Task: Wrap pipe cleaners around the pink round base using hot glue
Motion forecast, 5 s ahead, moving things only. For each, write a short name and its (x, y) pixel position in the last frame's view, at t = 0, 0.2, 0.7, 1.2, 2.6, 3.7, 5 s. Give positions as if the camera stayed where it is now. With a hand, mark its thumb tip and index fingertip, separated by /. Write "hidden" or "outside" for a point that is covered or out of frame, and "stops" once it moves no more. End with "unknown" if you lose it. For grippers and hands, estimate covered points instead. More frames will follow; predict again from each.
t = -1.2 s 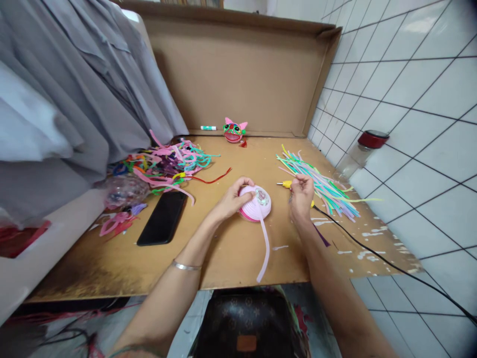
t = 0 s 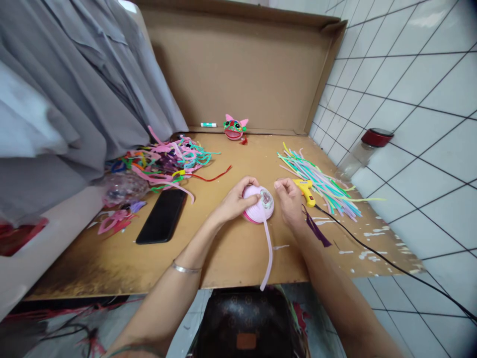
right hand: (275, 183)/(276, 188) (294, 175)/(294, 184) (308, 172)/(305, 186) (273, 190)/(261, 188) (274, 185)/(263, 187) (265, 190)/(254, 190) (270, 187)/(255, 189)

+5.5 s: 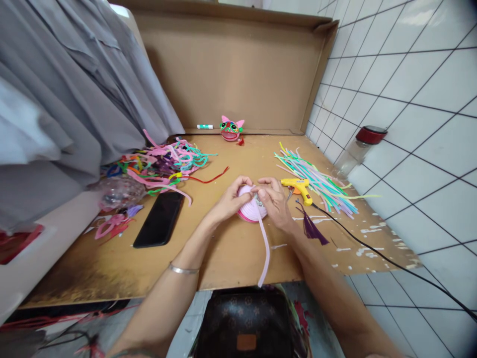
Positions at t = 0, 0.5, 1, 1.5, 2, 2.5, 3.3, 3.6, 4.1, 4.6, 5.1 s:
light pink pipe cleaner: (267, 245) (267, 245) (279, 235) (281, 233) (276, 235) (275, 231) (273, 227) (257, 219) (255, 219) (261, 220) (251, 223)
left hand: (253, 195)/(251, 188) (251, 195)/(251, 187) (252, 195)/(250, 188) (251, 195)/(249, 187) (249, 195)/(250, 190) (250, 190)/(254, 189) (259, 206)/(256, 187) (259, 213)/(256, 185) (260, 208)/(254, 185) (257, 205)/(254, 186) (255, 202)/(253, 185)
right hand: (261, 191)/(250, 192) (250, 203)/(250, 192) (254, 206)/(250, 192) (253, 206)/(251, 189) (253, 206)/(254, 193) (255, 203)/(258, 190) (258, 194)/(260, 188) (264, 186)/(258, 189) (264, 190)/(258, 189) (246, 203)/(250, 183) (234, 213)/(246, 181)

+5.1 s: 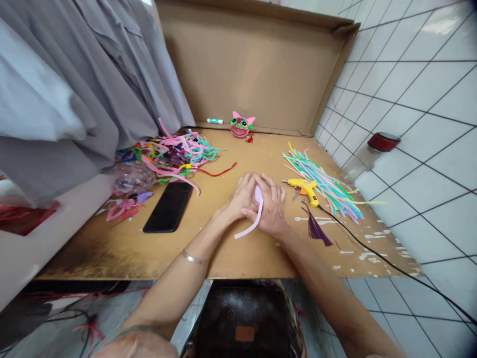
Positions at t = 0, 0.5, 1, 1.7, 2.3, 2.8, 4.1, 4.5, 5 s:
yellow hot glue gun: (306, 188) (306, 188) (306, 188) (306, 188) (305, 186) (302, 177) (286, 176) stops
light pink pipe cleaner: (257, 219) (255, 213) (246, 214) (274, 207) (227, 208) (223, 200) (219, 194) (219, 190) (219, 194)
left hand: (262, 199)/(262, 183) (267, 206)/(263, 183) (265, 208)/(261, 182) (267, 210)/(263, 183) (257, 208)/(263, 183) stops
right hand: (242, 208)/(256, 177) (278, 189)/(283, 169) (282, 184)/(285, 188) (276, 186)/(272, 184) (297, 189)/(312, 191) (298, 183)/(306, 183) (284, 185)/(290, 181) stops

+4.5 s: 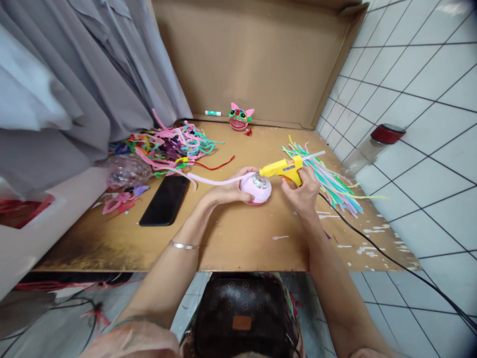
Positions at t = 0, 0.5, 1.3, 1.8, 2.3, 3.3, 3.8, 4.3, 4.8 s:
yellow hot glue gun: (285, 169) (286, 169) (286, 169) (286, 169) (285, 169) (285, 169) (286, 169) (286, 169) (308, 169)
right hand: (284, 178)/(288, 175) (285, 179)/(287, 176) (285, 179)/(288, 176) (286, 180)/(288, 179) (285, 180)/(290, 182) (286, 180)/(293, 186) (287, 180)/(294, 185) (285, 180)/(292, 183) (298, 174)/(306, 178)

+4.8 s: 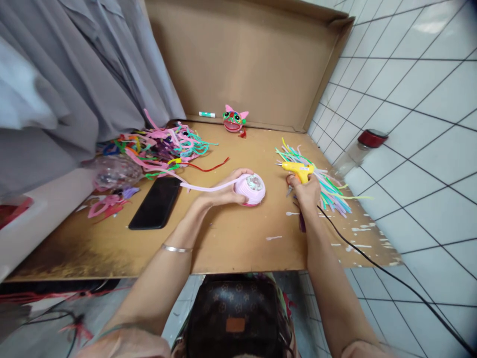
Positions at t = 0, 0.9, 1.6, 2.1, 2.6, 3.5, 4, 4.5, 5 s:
yellow hot glue gun: (300, 171) (296, 184) stops
light pink pipe cleaner: (210, 189) (231, 187) (282, 193) (280, 195) (278, 197) (276, 197) stops
left hand: (246, 203)/(253, 177) (253, 198)/(258, 178) (247, 203)/(254, 177) (248, 203)/(254, 177) (248, 203)/(255, 177) (248, 179)/(255, 177) (250, 176)/(256, 177) (251, 182)/(256, 177) (248, 179)/(255, 177)
right hand: (291, 176)/(299, 180) (239, 186)/(233, 186) (262, 186)/(259, 189) (261, 188)/(257, 191) (260, 190)/(256, 193) stops

